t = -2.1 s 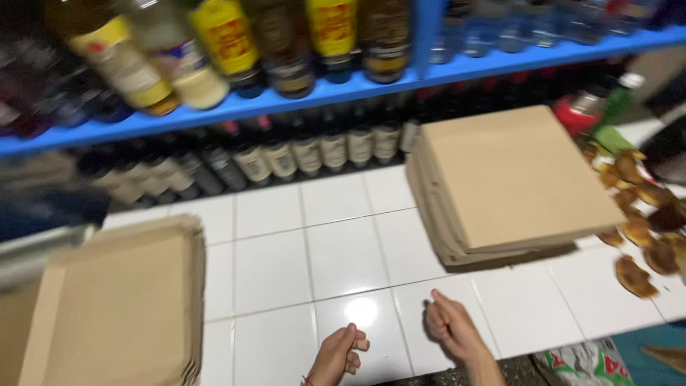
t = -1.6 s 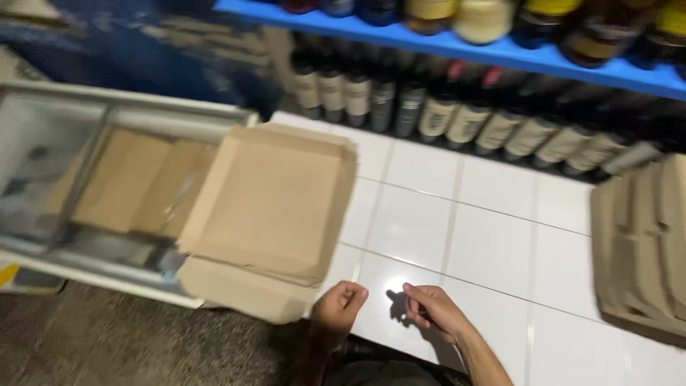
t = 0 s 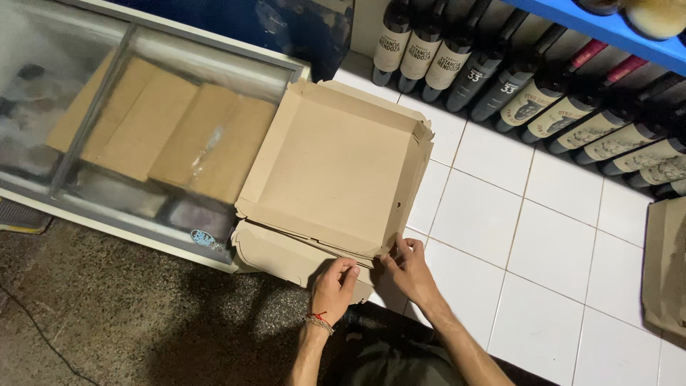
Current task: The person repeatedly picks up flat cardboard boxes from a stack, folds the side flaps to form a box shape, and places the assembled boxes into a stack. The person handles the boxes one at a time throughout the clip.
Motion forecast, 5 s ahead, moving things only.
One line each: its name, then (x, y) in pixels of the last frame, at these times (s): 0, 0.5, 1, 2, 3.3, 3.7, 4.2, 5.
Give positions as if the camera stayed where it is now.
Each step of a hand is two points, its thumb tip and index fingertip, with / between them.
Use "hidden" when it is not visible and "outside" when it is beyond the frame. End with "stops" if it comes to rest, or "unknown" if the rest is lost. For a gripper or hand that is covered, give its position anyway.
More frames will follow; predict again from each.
brown cardboard pizza box blank: (336, 169) (338, 170) (366, 177) (539, 261) (536, 259) (542, 261) (557, 259) (550, 254)
left hand: (355, 269)/(356, 264) (353, 272)/(355, 270) (324, 253)/(342, 257) (468, 274)/(459, 265) (463, 288)/(460, 285) (460, 279)/(468, 279) (485, 293)/(482, 288) (493, 296)/(488, 291)
right hand: (384, 255)/(393, 236) (387, 228)/(399, 239) (439, 241)/(443, 227) (618, 342)/(614, 329) (470, 326)/(478, 316) (491, 319)/(489, 318) (509, 321)/(511, 322) (495, 314)/(503, 318)

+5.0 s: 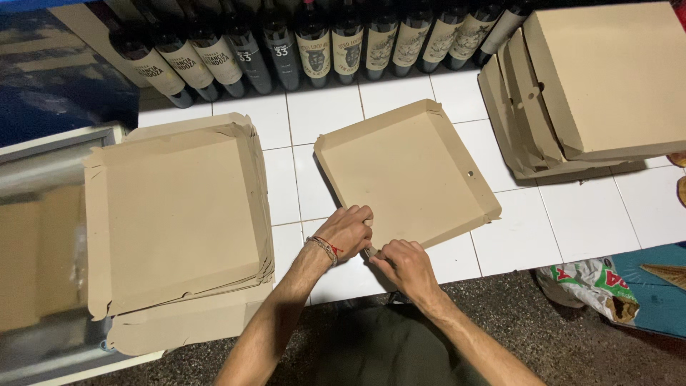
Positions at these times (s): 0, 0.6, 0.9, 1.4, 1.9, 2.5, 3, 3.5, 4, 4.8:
brown cardboard pizza box blank: (406, 177) (397, 177) (391, 179) (384, 180) (381, 177) (383, 171) (384, 172) (382, 167) (376, 167) (378, 176)
left hand: (370, 245)/(364, 244) (340, 242)/(345, 242) (337, 242)/(338, 233) (388, 269)/(390, 260) (417, 266)/(417, 255) (439, 237)/(424, 236) (431, 234)/(418, 241) (406, 233)/(400, 232) (406, 238)/(403, 239) (326, 225)/(311, 218)
right hand: (374, 262)/(382, 262) (401, 250)/(401, 244) (382, 250)/(383, 251) (462, 247)/(446, 220) (453, 239)/(451, 231) (448, 239)/(448, 239) (451, 239)/(452, 239) (447, 237)/(446, 236) (433, 236)/(434, 236) (440, 227)/(444, 211)

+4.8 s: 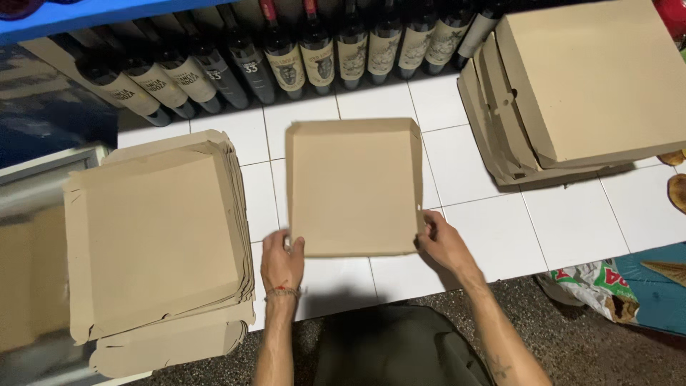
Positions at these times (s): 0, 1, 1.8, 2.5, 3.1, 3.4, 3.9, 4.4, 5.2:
brown cardboard pizza box blank: (354, 188) (377, 232) (385, 240) (387, 241) (382, 239) (384, 238) (378, 255) (373, 255) (367, 250)
left hand: (302, 239)/(288, 233) (286, 184)/(288, 180) (289, 187)/(292, 186) (299, 186)/(303, 186) (302, 188)/(300, 181) (376, 174)/(378, 156) (413, 157)/(414, 151) (407, 151)/(403, 152) (402, 149)/(403, 149)
right hand: (417, 238)/(422, 220) (314, 178)/(305, 155) (316, 184)/(312, 181) (315, 183)/(308, 178) (398, 180)/(396, 168) (430, 178)/(441, 160) (433, 174)/(430, 164) (428, 175)/(422, 169) (419, 171)/(415, 166)

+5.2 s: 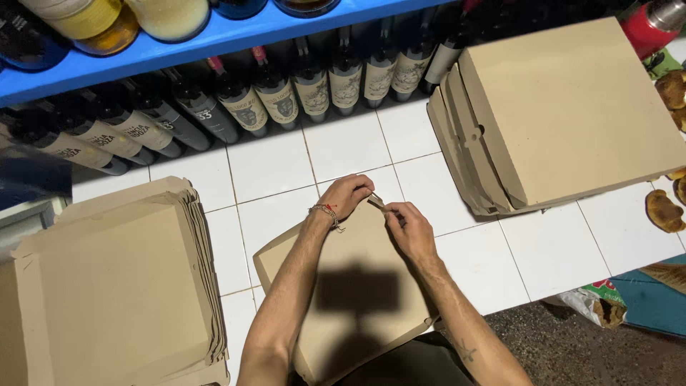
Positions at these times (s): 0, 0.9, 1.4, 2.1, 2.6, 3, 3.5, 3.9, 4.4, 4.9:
brown cardboard pizza box blank: (346, 287) (345, 289) (346, 289) (361, 256) (366, 246) stops
brown cardboard pizza box blank: (113, 295) (113, 295) (113, 295) (113, 295) (113, 295) (113, 295) (113, 306) (145, 314) (235, 274) (326, 250)
left hand: (371, 189)/(372, 189) (372, 190)/(373, 191) (372, 193)/(372, 195) (267, 305)/(270, 303) (206, 355)/(209, 350) (216, 353)/(207, 342) (187, 355)/(193, 352) (230, 377)/(225, 371) outside/(219, 380) (216, 353)/(227, 322)
right hand: (389, 214)/(385, 208) (386, 212)/(386, 205) (391, 221)/(391, 215) (429, 249)/(425, 243) (350, 281)/(352, 267) (269, 354)/(267, 335) (260, 363)/(266, 362) (208, 340)/(222, 333) (292, 309)/(300, 297) (395, 282)/(400, 269)

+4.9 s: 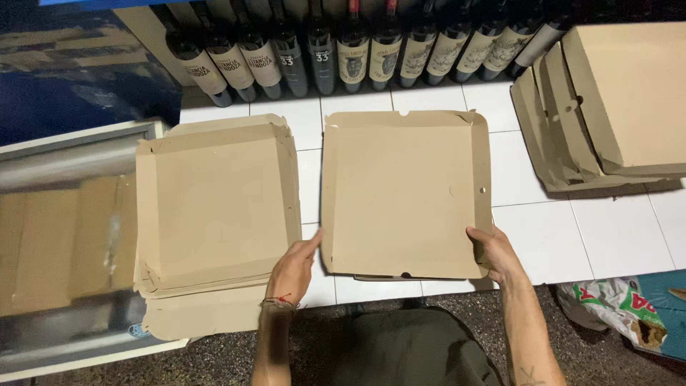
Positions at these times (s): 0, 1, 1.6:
left hand: (310, 256)/(321, 232) (337, 252)/(347, 247) (345, 259)/(350, 248)
right hand: (471, 231)/(473, 223) (384, 283)/(378, 261) (374, 255)/(377, 259)

